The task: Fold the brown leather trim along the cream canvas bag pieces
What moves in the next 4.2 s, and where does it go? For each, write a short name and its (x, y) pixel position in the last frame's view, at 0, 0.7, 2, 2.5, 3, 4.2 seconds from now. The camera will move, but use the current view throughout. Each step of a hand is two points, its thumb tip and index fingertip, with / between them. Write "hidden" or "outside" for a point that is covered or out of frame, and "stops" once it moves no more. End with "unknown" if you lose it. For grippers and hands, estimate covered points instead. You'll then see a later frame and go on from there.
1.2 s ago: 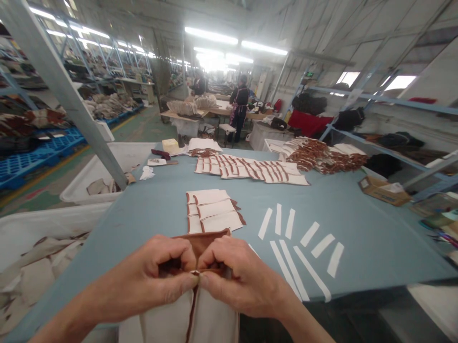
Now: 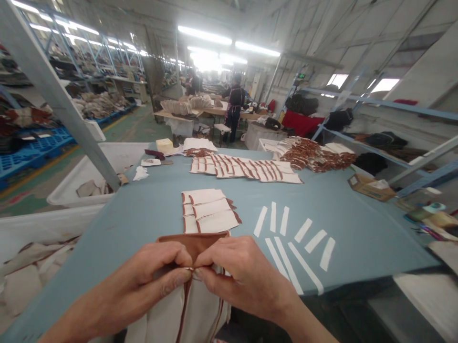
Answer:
cream canvas bag with brown trim: (186, 303) (176, 302) (195, 313) (199, 313) (206, 306) (189, 273)
left hand: (188, 267)/(176, 287) (172, 256)/(166, 274) (171, 266)/(188, 281) (176, 287)/(189, 291) (159, 285)/(209, 278) (179, 250)/(182, 272)
right hand: (200, 267)/(198, 279) (189, 264)/(188, 259) (196, 280)/(200, 277) (201, 283)/(203, 286) (205, 279)/(206, 287) (204, 259)/(203, 270)

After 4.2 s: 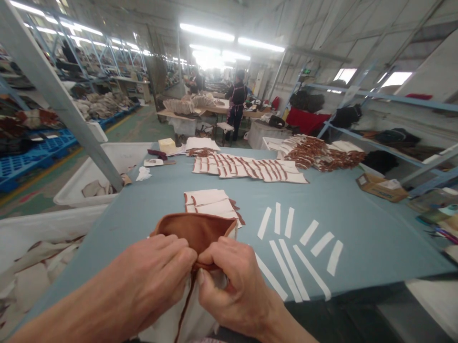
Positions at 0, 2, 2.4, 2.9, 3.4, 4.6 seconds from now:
cream canvas bag with brown trim: (189, 286) (193, 270) (199, 278) (195, 291) (172, 301) (176, 301)
left hand: (179, 260)/(182, 283) (174, 248)/(166, 255) (185, 247)/(190, 265) (187, 256)/(183, 274) (168, 267)/(162, 283) (172, 264)/(165, 278)
right hand: (205, 270)/(204, 283) (196, 273)/(215, 263) (199, 261)/(207, 264) (198, 263)/(211, 263) (182, 279)/(185, 280) (193, 261)/(189, 266)

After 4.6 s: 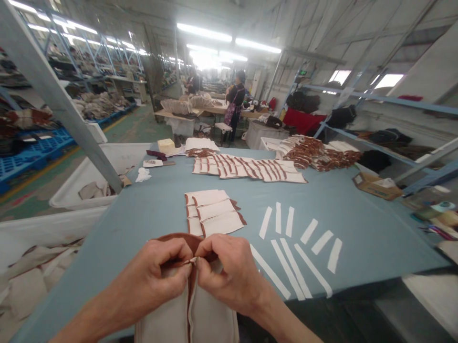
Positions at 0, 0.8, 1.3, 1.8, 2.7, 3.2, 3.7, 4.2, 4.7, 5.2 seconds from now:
cream canvas bag with brown trim: (188, 303) (215, 314) (219, 312) (212, 311) (221, 324) (216, 313) (217, 303) (222, 299) (212, 307) (214, 311)
left hand: (182, 266)/(175, 280) (199, 272)/(214, 289) (203, 279)/(212, 292) (207, 283)/(195, 298) (200, 298)/(175, 318) (186, 292)/(151, 320) (194, 306)/(188, 291) (220, 267)/(209, 290) (216, 274)/(204, 302) (220, 273)/(204, 304)
right hand: (203, 262)/(199, 267) (219, 280)/(222, 279) (224, 282)/(225, 278) (225, 289)/(227, 291) (213, 305)/(221, 307) (227, 291)/(241, 273) (224, 329)/(239, 319) (229, 286)/(238, 275) (210, 315)/(229, 279) (219, 290)/(234, 284)

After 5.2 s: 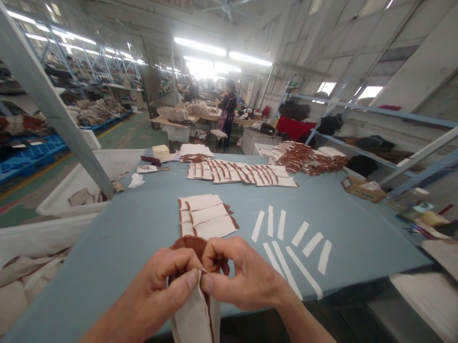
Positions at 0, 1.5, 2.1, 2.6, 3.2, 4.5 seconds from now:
cream canvas bag with brown trim: (195, 303) (198, 308) (190, 298) (190, 290) (194, 275) (201, 282)
left hand: (202, 268)/(187, 298) (189, 270)/(177, 293) (182, 268)/(190, 284) (173, 267)/(186, 275) (192, 256)/(183, 272) (204, 260)/(179, 282)
right hand: (201, 284)/(215, 278) (199, 278)/(208, 279) (199, 275)/(202, 275) (192, 272)/(197, 269) (208, 268)/(210, 270) (210, 260)/(217, 273)

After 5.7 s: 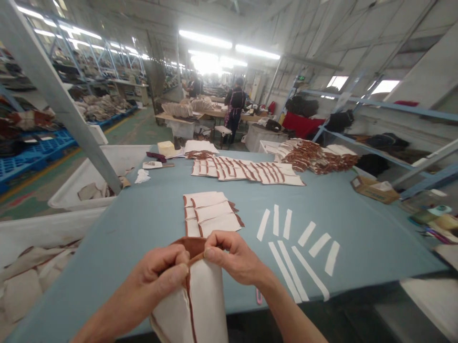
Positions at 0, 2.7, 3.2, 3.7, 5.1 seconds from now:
cream canvas bag with brown trim: (192, 297) (218, 269) (208, 282) (206, 295) (210, 306)
long white fabric strip: hidden (258, 246) (229, 279) (238, 279) (231, 305)
left hand: (191, 264)/(172, 284) (223, 250)/(218, 245) (217, 269)/(217, 259) (225, 261)/(216, 284) (217, 287)/(208, 306)
right hand: (202, 251)/(213, 259) (263, 246)/(266, 255) (229, 279)/(239, 283) (237, 259)/(221, 290) (230, 280)/(223, 298)

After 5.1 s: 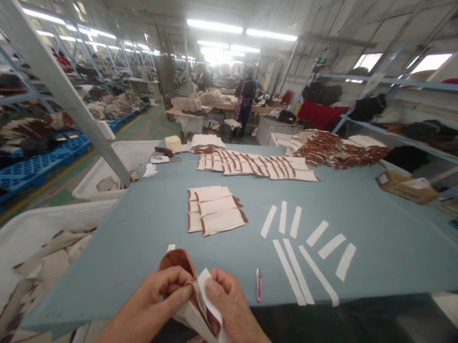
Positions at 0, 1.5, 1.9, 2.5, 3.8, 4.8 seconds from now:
cream canvas bag with brown trim: (192, 303) (188, 304) (193, 286) (195, 274) (198, 266) (172, 263)
long white fabric strip: (213, 305) (202, 282) (205, 266) (200, 254) (212, 271) (179, 276)
left hand: (200, 285)/(193, 302) (196, 273)/(189, 291) unknown
right hand: (213, 279)/(209, 295) (201, 285)/(216, 289) (202, 272)/(216, 276) (195, 260)/(212, 262) (195, 244)/(210, 253) (179, 255)/(199, 246)

